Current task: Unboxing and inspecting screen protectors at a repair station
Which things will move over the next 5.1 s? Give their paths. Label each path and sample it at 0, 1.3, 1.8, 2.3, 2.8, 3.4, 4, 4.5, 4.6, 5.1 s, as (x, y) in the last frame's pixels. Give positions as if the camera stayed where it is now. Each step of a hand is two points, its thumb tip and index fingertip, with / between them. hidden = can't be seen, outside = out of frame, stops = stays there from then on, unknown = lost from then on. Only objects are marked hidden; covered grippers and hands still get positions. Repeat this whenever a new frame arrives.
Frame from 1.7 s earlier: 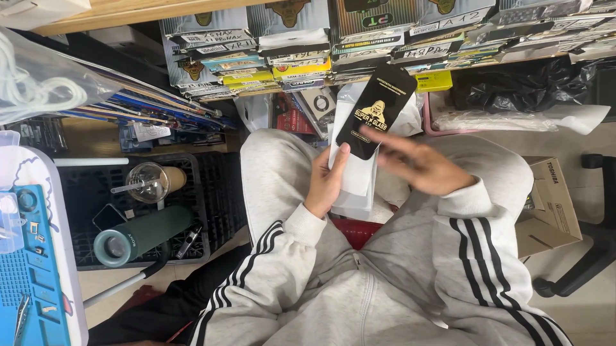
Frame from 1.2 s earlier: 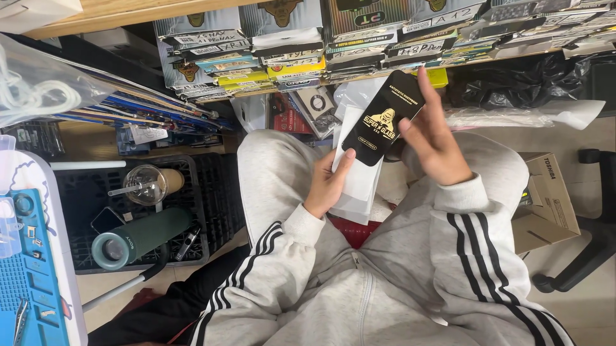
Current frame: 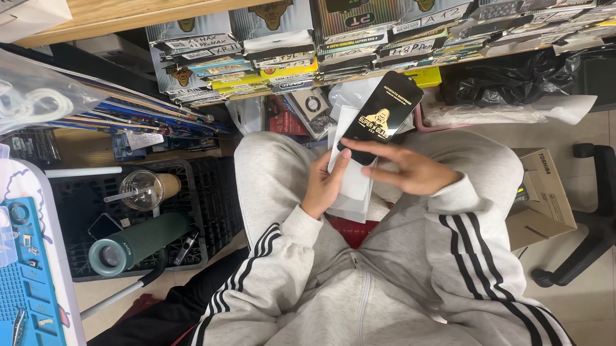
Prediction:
right hand: (364, 169)/(346, 139) (388, 138)/(413, 73) (376, 144)/(375, 96) (381, 139)/(376, 98) (387, 133)/(391, 87) (372, 163)/(354, 130) (369, 174)/(347, 156) (364, 172)/(344, 144) (373, 157)/(358, 128) (378, 147)/(371, 109)

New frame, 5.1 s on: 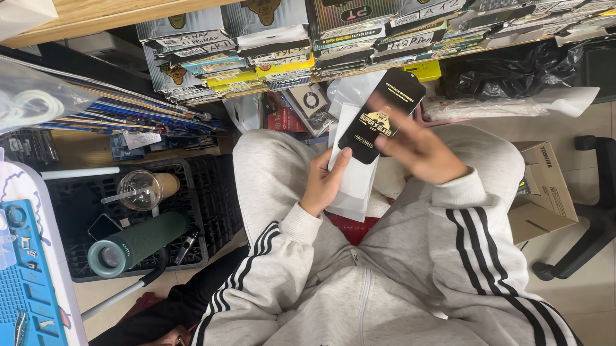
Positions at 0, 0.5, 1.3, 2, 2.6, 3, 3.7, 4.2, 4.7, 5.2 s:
black screen protector with gold logo: (381, 115) (381, 114) (375, 111) (372, 107) (381, 115) (380, 113) (377, 113) (377, 109) (390, 117) (420, 91)
stack of white sleeved screen protectors: (347, 206) (348, 206) (347, 204) (347, 202) (348, 205) (348, 205) (348, 204) (348, 202) (345, 203) (343, 168)
left hand: (348, 150)/(343, 173) (347, 150)/(344, 172) (343, 146)/(341, 169) (341, 145)/(341, 167) (348, 151)/(343, 173) (345, 148)/(342, 172) (346, 149)/(344, 171) (345, 148)/(343, 169) (353, 146)/(364, 147) (358, 151)/(365, 149)
right hand: (376, 143)/(369, 104) (377, 140)/(374, 100) (364, 167)/(346, 134) (379, 147)/(367, 114) (385, 132)/(388, 81) (362, 162)/(344, 131) (387, 126)/(398, 71) (414, 98)/(438, 52) (389, 118)/(389, 113) (430, 94)/(432, 93)

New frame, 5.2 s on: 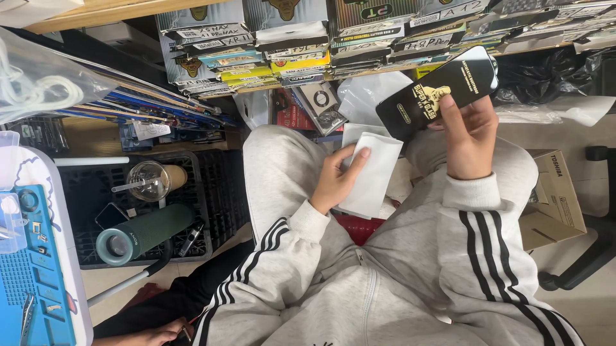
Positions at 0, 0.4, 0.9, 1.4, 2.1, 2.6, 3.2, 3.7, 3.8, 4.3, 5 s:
black screen protector with gold logo: (436, 94) (418, 106) (405, 117) hidden hidden hidden hidden hidden hidden hidden hidden
white translucent sleeve: (371, 175) (370, 177) (374, 179) (367, 176) (615, 182) (476, 209) (483, 206) stops
stack of white sleeved screen protectors: (354, 168) (354, 168) (357, 166) (355, 164) (371, 173) (380, 174) (388, 181) (381, 196) (372, 198) (340, 228) (333, 244)
left hand: (370, 152)/(377, 150) (365, 154)/(375, 155) (372, 155)/(379, 155) (362, 149)/(371, 154) (364, 151)/(377, 153) (381, 154)/(389, 155) (388, 163)/(398, 162) (378, 178)/(392, 167) (371, 181)/(384, 171) (351, 220)/(347, 198) (351, 207)/(351, 192)
right hand: (446, 98)/(448, 97) (425, 106)/(426, 102) (405, 123)/(424, 85) (384, 149)/(381, 138) outside (484, 216)/(488, 213) (488, 218)/(505, 221) (545, 192)/(555, 196) (566, 178)/(575, 179) (364, 195)/(373, 173) (393, 167)/(380, 164)

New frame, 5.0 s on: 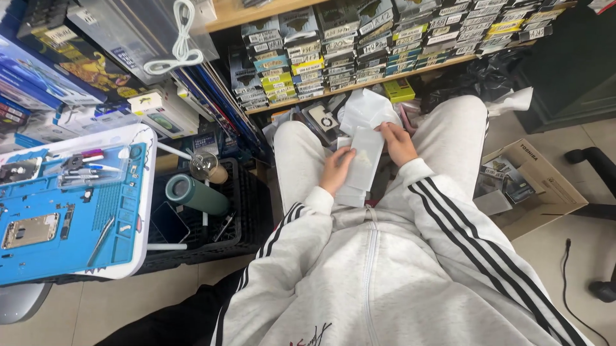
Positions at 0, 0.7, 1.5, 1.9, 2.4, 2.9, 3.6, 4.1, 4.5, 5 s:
black screen protector with gold logo: hidden (371, 126) (371, 132) (368, 129) (365, 130) (354, 126) (352, 124) (364, 127) stops
white translucent sleeve: (363, 160) (357, 164) (354, 173) (352, 174) (350, 174) (345, 168) (345, 168) (349, 171) stops
left hand: (357, 149)/(356, 146) (363, 151)/(363, 150) (353, 146)/(355, 143) (348, 146)/(351, 141) (344, 146)/(347, 141) (338, 144)/(341, 139) (339, 143)/(341, 139) (344, 144)/(347, 140) stops
right hand: (382, 122)/(375, 130) (372, 127)/(376, 136) (380, 122)/(393, 98) (355, 144)/(346, 134) (351, 151)/(343, 138) (347, 160)/(338, 147) (354, 147)/(347, 140) (349, 155)/(341, 140) (363, 135)/(365, 115) (367, 133)/(374, 111)

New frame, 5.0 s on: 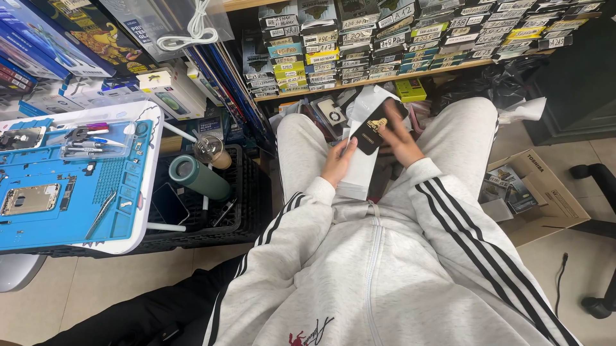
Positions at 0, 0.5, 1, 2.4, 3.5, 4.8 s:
right hand: (380, 128)/(388, 106) (377, 126)/(386, 103) (385, 122)/(393, 101) (366, 137)/(359, 125) (379, 122)/(381, 104) (384, 120)/(395, 96)

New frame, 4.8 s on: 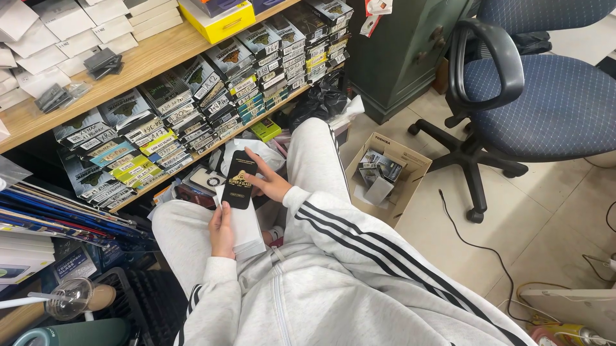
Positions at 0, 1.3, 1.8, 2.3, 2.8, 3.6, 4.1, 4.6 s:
stack of white sleeved screen protectors: (249, 248) (250, 249) (249, 249) (255, 246) (251, 248) (237, 229) stops
left hand: (227, 201)/(230, 194) (227, 203)/(231, 195) (225, 203)/(229, 196) (232, 203)/(231, 200) (231, 200)/(236, 196) (239, 203)/(243, 202) (243, 204)/(245, 202) (234, 201)/(238, 200)
right hand: (241, 178)/(240, 153) (234, 206)/(221, 198) (234, 207)/(220, 197) (247, 174)/(254, 164) (245, 181)/(245, 175) (254, 167)/(251, 164) (251, 178)/(245, 159) (243, 194)/(239, 192)

